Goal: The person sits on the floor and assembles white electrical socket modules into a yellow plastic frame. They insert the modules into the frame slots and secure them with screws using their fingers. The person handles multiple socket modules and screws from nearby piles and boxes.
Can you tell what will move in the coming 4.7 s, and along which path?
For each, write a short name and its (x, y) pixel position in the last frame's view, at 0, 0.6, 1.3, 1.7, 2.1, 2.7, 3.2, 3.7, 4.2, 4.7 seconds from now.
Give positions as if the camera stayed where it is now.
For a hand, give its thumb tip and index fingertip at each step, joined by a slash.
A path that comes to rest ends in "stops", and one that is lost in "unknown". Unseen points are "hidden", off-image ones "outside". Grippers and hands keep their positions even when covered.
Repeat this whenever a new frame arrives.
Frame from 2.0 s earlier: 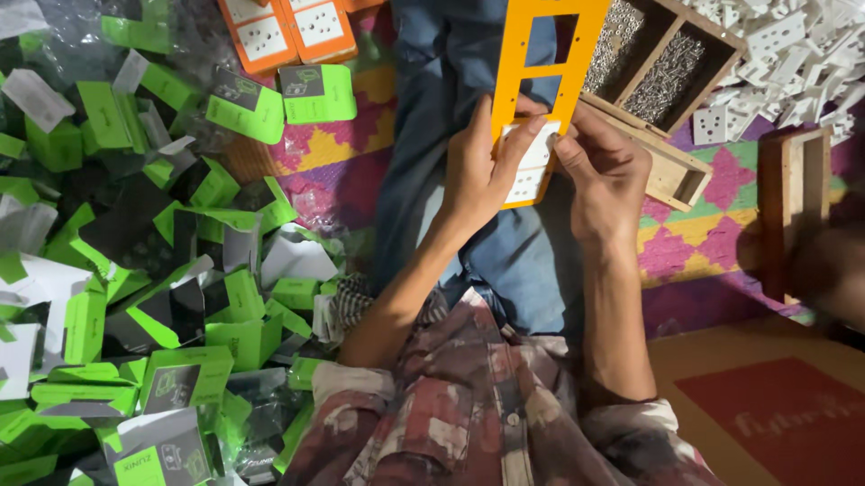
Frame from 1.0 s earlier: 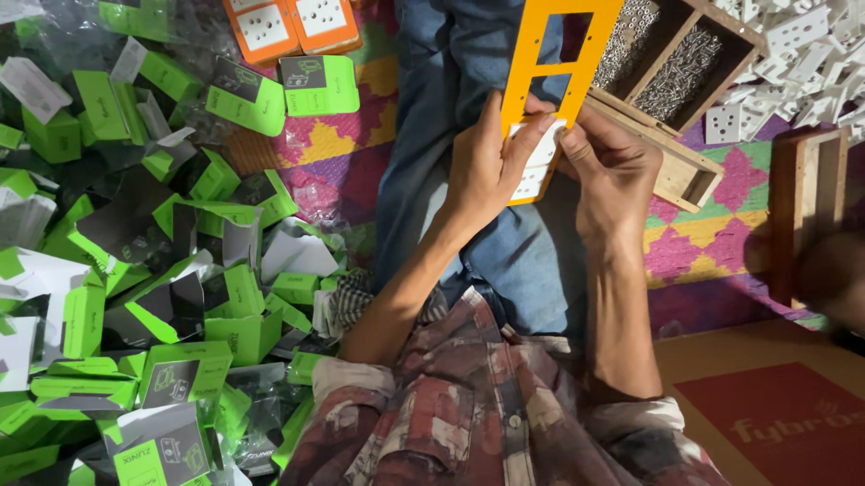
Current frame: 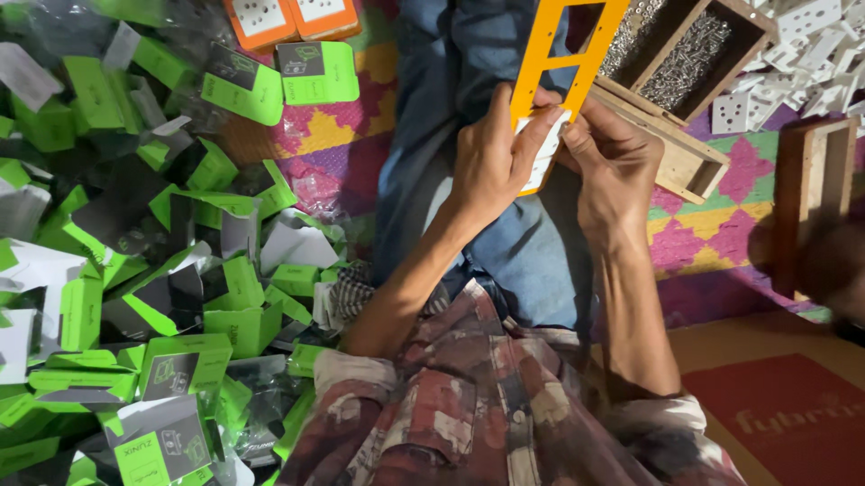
yellow plastic socket frame: (564, 65) (552, 66) (557, 67) (531, 62) (541, 65) (484, 73) (543, 83) outside (635, 50) (609, 62)
left hand: (553, 111)/(535, 98) (550, 111)/(533, 98) (551, 113)/(534, 98) (528, 108)/(516, 93) (529, 117)/(515, 99) (482, 185)/(514, 73) (501, 183)/(553, 95) (548, 155)/(559, 80) (580, 184)/(582, 82) (543, 148)/(576, 88)
right hand: (565, 120)/(569, 92) (559, 116)/(556, 90) (562, 112)/(559, 95) (553, 129)/(556, 92) (552, 130)/(566, 91) (498, 213)/(527, 215) (517, 180)/(532, 168) (575, 174)/(607, 169) (738, 197)/(756, 195) (674, 277)/(685, 278)

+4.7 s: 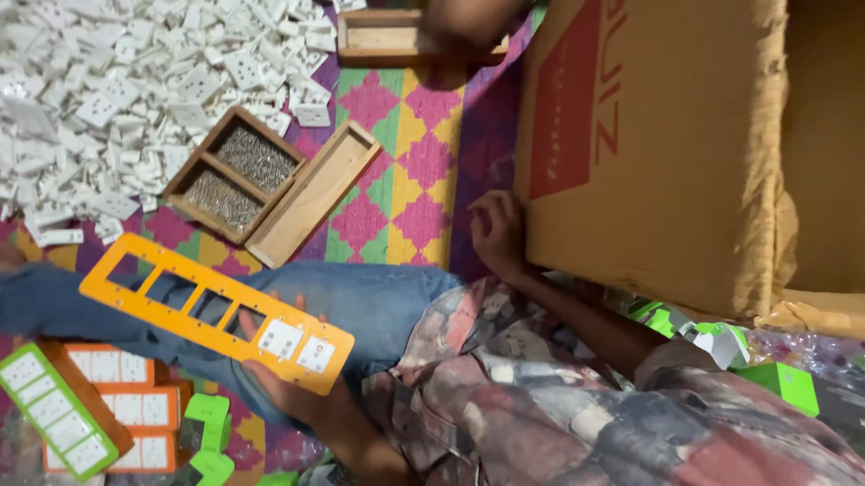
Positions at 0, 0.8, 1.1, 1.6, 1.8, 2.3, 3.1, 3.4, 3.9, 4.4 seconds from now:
yellow plastic socket frame: (216, 312) (237, 310) (239, 319) (238, 314) (240, 306) (239, 343) outside outside outside (264, 459)
large brown cardboard box: (689, 155) (667, 191) (615, 200) (689, 187) (691, 226) (564, 261) (564, 261) hidden hidden hidden
left hand: (239, 367)/(244, 316) (264, 366)/(271, 318) (266, 370)/(276, 323) (272, 371)/(278, 325) (272, 370)/(279, 323) (304, 402)/(283, 358) outside outside outside outside/(290, 432)
right hand: (478, 213)/(477, 207) (633, 304)/(641, 300) (493, 262)/(502, 255) (572, 259)/(576, 251) (596, 319)/(598, 313) (496, 275)/(496, 256) (473, 260)/(459, 242) (489, 273)/(477, 253) (497, 301)/(489, 286) (405, 230)/(405, 217)

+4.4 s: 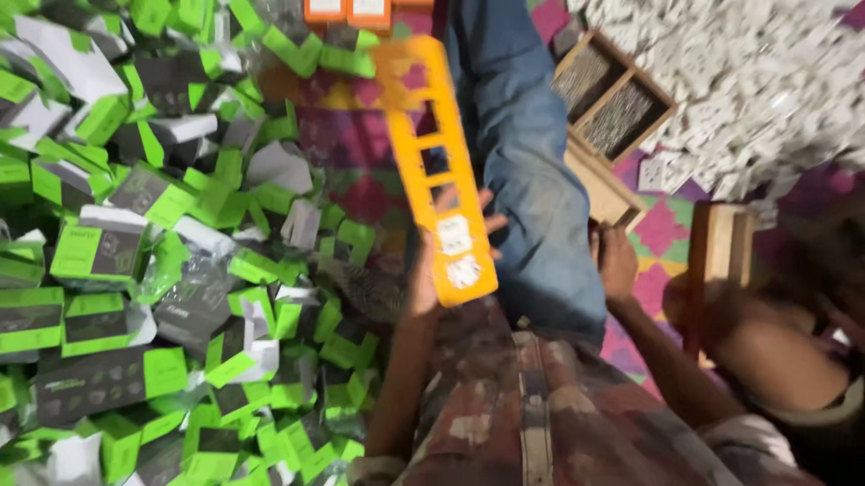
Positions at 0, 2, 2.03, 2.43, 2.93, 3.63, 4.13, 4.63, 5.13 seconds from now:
yellow plastic socket frame: (432, 169) (462, 187) (463, 186) (474, 187) (489, 188) (470, 177) (468, 182) (473, 180) (482, 183)
left hand: (425, 232)/(452, 186) (436, 230)/(472, 209) (440, 234)/(471, 209) (459, 235)/(470, 206) (467, 246)/(468, 220) (449, 250)/(453, 241) (447, 249)/(451, 243) (449, 247)/(455, 244) (457, 252)/(460, 247)

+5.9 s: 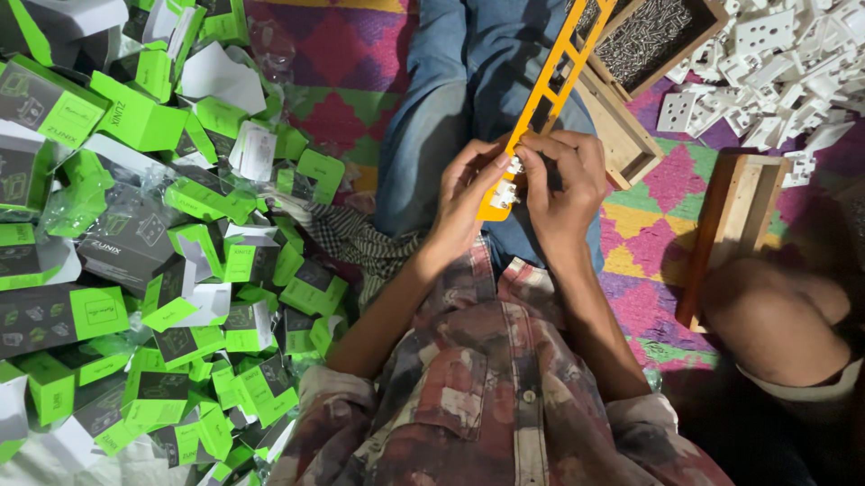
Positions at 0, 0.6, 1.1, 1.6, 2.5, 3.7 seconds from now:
yellow plastic socket frame: (549, 92) (550, 93) (548, 93) (552, 94) (551, 85) (608, 107)
left hand: (501, 160)/(507, 152) (509, 161)/(513, 155) (503, 159)/(511, 152) (511, 164)/(513, 158) (508, 162)/(512, 155) (535, 184)/(540, 172)
right hand: (524, 148)/(535, 139) (528, 144)/(541, 143) (524, 149)/(533, 139) (531, 149)/(539, 143) (525, 150)/(534, 144) (575, 183)/(591, 175)

